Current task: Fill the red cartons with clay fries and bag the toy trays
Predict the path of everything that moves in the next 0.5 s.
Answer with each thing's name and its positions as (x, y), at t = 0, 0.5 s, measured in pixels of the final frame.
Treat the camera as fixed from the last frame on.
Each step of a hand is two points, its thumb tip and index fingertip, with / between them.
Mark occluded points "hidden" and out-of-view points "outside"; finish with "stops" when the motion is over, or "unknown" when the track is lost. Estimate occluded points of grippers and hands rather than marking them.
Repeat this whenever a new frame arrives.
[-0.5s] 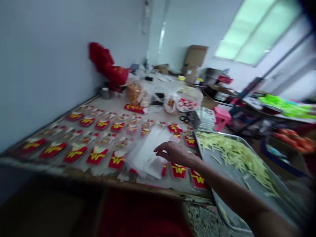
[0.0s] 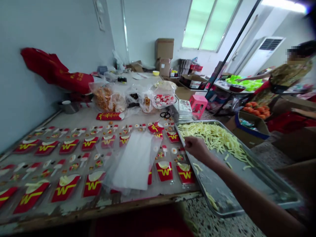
right hand: (189, 147)/(188, 149) (181, 162)/(178, 150)

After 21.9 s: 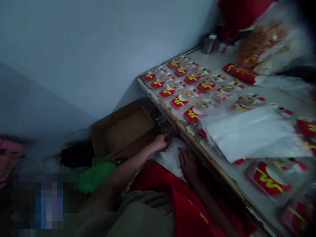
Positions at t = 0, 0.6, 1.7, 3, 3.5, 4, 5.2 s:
single clear plastic bag: hidden hidden hidden (229, 88) (231, 62) (201, 82) (185, 106)
left hand: (174, 145)/(173, 143) (161, 154)/(161, 144) (174, 144)/(174, 141) (243, 67)/(231, 73) (251, 48)/(227, 54) (209, 62)/(199, 62) (191, 106)/(186, 107)
right hand: (181, 157)/(178, 151) (172, 169)/(170, 160) (182, 159)/(181, 150) unknown

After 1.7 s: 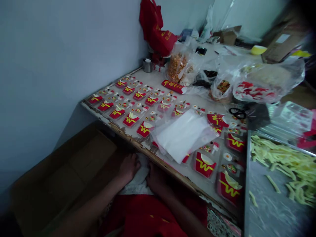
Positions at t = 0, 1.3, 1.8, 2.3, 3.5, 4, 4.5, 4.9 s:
single clear plastic bag: hidden (161, 103) (149, 89) (131, 107) (128, 129) (150, 140) (103, 165) (57, 139)
left hand: (138, 163)/(138, 159) (163, 88)/(158, 92) (155, 80)/(144, 82) (129, 92)/(123, 91) (131, 128)/(130, 129) (145, 142)/(141, 128) (96, 160)/(97, 164) (59, 138)/(59, 141)

